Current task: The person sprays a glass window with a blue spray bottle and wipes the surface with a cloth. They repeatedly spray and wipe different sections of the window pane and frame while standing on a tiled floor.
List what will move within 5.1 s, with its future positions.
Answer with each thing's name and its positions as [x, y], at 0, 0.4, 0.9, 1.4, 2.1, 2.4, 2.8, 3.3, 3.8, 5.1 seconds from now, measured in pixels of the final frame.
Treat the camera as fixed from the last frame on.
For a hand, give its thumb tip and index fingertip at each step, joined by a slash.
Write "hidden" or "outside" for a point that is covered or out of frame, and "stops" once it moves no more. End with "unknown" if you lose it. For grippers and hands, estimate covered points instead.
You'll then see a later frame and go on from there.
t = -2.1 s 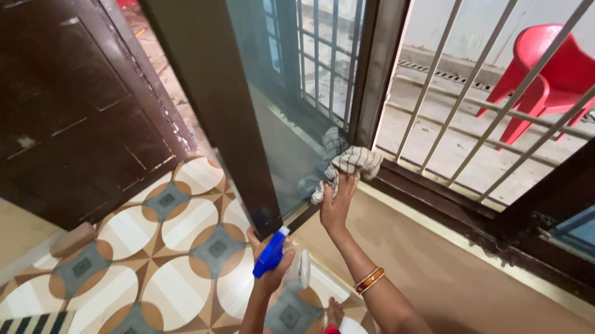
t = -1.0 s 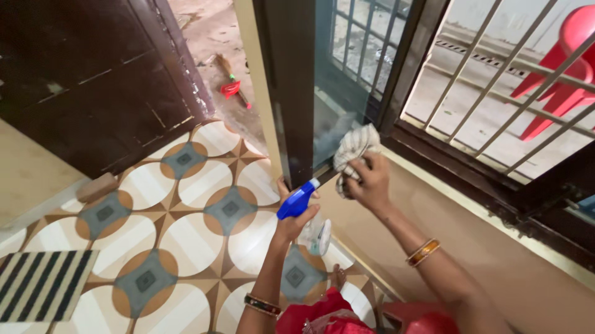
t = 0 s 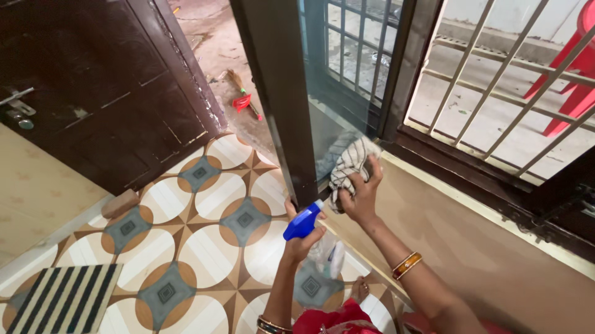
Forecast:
clear spray bottle with blue nozzle: [314, 239] [316, 231] [313, 227] [316, 219] [317, 233] [323, 229] [327, 234] [326, 233] [332, 221] [336, 226]
white checked cloth: [351, 165] [360, 105] [363, 144] [351, 167] [367, 188] [343, 184] [380, 158] [391, 152] [378, 154] [396, 145]
glass window panel with brown frame: [325, 79] [327, 63] [325, 72] [325, 77] [318, 78] [319, 76] [310, 83] [305, 81] [305, 77] [318, 104]
left hand: [324, 228]/[315, 211] [321, 218]/[304, 195] [321, 215]/[320, 203] [326, 214]/[321, 199] [331, 217]/[318, 203] [336, 215]/[317, 197] [335, 222]/[325, 209] [331, 220]/[324, 210] [335, 211]/[310, 189] [340, 215]/[297, 196]
right hand: [344, 187]/[350, 177] [342, 134]/[349, 107] [356, 166]/[361, 148] [345, 188]/[347, 172] [363, 202]/[368, 185] [343, 206]/[339, 195] [377, 176]/[374, 159] [383, 167]/[391, 149] [376, 170]/[377, 157] [389, 151]/[388, 147]

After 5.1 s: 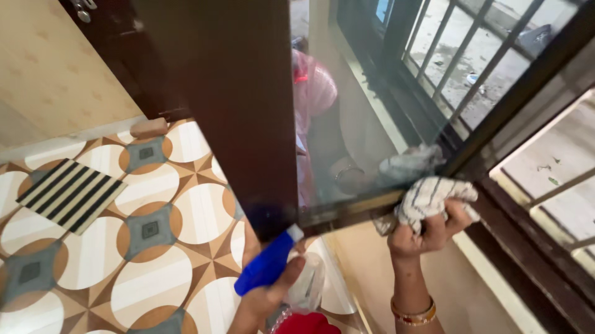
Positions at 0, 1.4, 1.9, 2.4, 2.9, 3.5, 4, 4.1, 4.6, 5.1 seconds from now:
clear spray bottle with blue nozzle: [286, 274] [284, 287] [277, 278] [273, 277] [273, 275] [272, 273] [275, 278] [274, 277] [277, 273] [275, 282]
white checked cloth: [430, 201] hidden [421, 153] [397, 124] [377, 189] [282, 197] [354, 206] [386, 190] [436, 169] [343, 192]
glass window panel with brown frame: [339, 97] [314, 245] [332, 185] [323, 157] [326, 161] [336, 127] [339, 136] [341, 132] [332, 133] [340, 150]
left hand: [300, 262]/[259, 209] [290, 267]/[269, 235] [285, 254]/[252, 219] [285, 253]/[259, 226] [283, 250]/[258, 225] [282, 247]/[257, 221] [278, 251]/[257, 225] [281, 252]/[259, 224] [278, 246]/[258, 223] [278, 253]/[255, 228]

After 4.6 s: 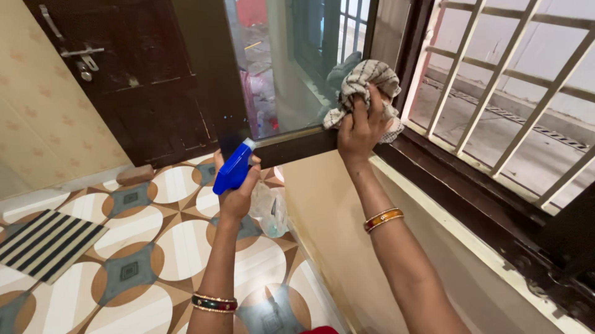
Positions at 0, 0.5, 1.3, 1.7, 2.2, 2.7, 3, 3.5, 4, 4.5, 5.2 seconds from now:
white checked cloth: [366, 95] [304, 120] [313, 65] [301, 97] [280, 53] [350, 116] [356, 124] [383, 40] [376, 54] [350, 65] [333, 70]
glass window panel with brown frame: [288, 65] [293, 70] [279, 80] [282, 85] [292, 71] [295, 74] [295, 77] [297, 71] [297, 73] [292, 70] [284, 83]
right hand: [353, 114]/[354, 95] [306, 146]/[300, 131] [285, 72]/[292, 37] [289, 127]/[285, 106] [283, 94]/[273, 66] [348, 139]/[342, 124] [341, 150]/[343, 126] [369, 72]/[372, 47] [359, 89]/[360, 65] [343, 96]/[342, 80] [322, 102]/[318, 83]

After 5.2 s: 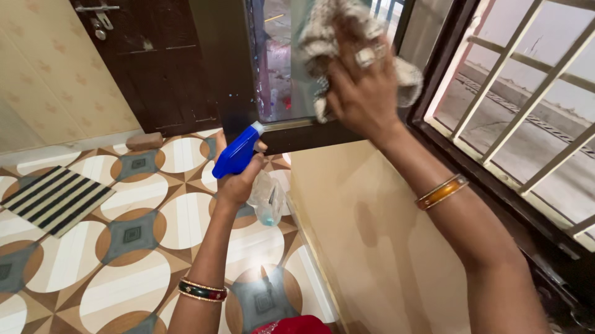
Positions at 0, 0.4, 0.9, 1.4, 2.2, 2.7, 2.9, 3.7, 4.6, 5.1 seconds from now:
white checked cloth: [351, 51] [339, 39] [302, 88] [384, 41] [413, 28] [341, 81] [386, 34] [416, 85] [364, 80] [331, 117]
glass window panel with brown frame: [296, 60] [298, 50] [309, 40] [307, 47] [315, 43] [301, 51] [309, 43] [312, 67] [302, 71] [309, 69]
right hand: [335, 86]/[334, 64] [332, 82]/[330, 62] [293, 130]/[277, 110] [358, 76]/[371, 49] [372, 61]/[418, 17] [341, 112]/[344, 97] [373, 80]/[381, 44] [411, 76]/[432, 76] [343, 120]/[355, 83] [326, 139]/[311, 137]

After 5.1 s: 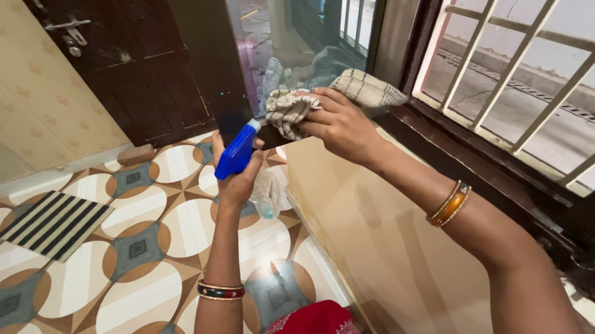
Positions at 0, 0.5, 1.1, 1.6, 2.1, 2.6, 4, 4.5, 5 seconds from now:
clear spray bottle with blue nozzle: [258, 177] [255, 174] [258, 176] [256, 180] [255, 175] [257, 181] [269, 203] [270, 211] [274, 211]
white checked cloth: [321, 102] [360, 36] [325, 111] [335, 68] [285, 45] [292, 99] [267, 95] [294, 107] [268, 98]
glass window panel with brown frame: [293, 56] [282, 45] [296, 59] [287, 77] [285, 81] [296, 70] [317, 63] stops
left hand: [259, 151]/[237, 129] [258, 150]/[238, 125] [265, 153]/[231, 123] [270, 156]/[270, 146] [271, 159]/[270, 146] [268, 160]/[267, 147] [257, 171]/[256, 154] [245, 172]/[247, 159] [235, 184]/[236, 171]
right hand: [318, 125]/[303, 125] [327, 81]/[353, 17] [330, 124]/[322, 113] [340, 98]/[338, 86] [302, 51]/[295, 14] [280, 128]/[282, 106] [263, 133]/[260, 98] [296, 138]/[295, 101] [242, 143]/[258, 96]

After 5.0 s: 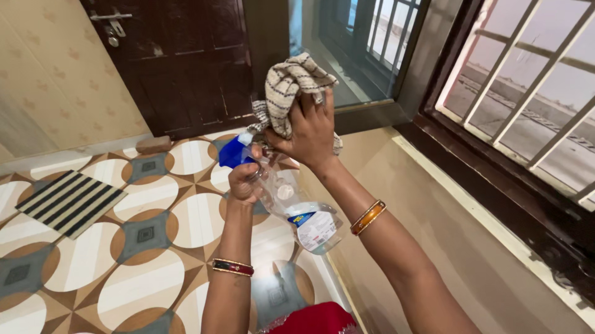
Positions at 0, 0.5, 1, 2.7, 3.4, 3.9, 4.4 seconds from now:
clear spray bottle with blue nozzle: [286, 199] [284, 193] [284, 177] [283, 177] [287, 182] [286, 192] [287, 207]
white checked cloth: [295, 93] [335, 145] [373, 65] [313, 47] [307, 83] [297, 61] [298, 133]
left hand: [254, 169]/[256, 158] [275, 155]/[275, 144] [283, 148]/[280, 138] [285, 153]/[275, 133] [291, 155]/[281, 127] [291, 173]/[276, 134] [252, 178]/[253, 163]
right hand: [266, 131]/[287, 90] [334, 153]/[333, 150] [349, 72]/[386, 38] [243, 61]/[261, 13] [302, 96]/[311, 73] [264, 74]/[261, 40] [279, 154]/[265, 135]

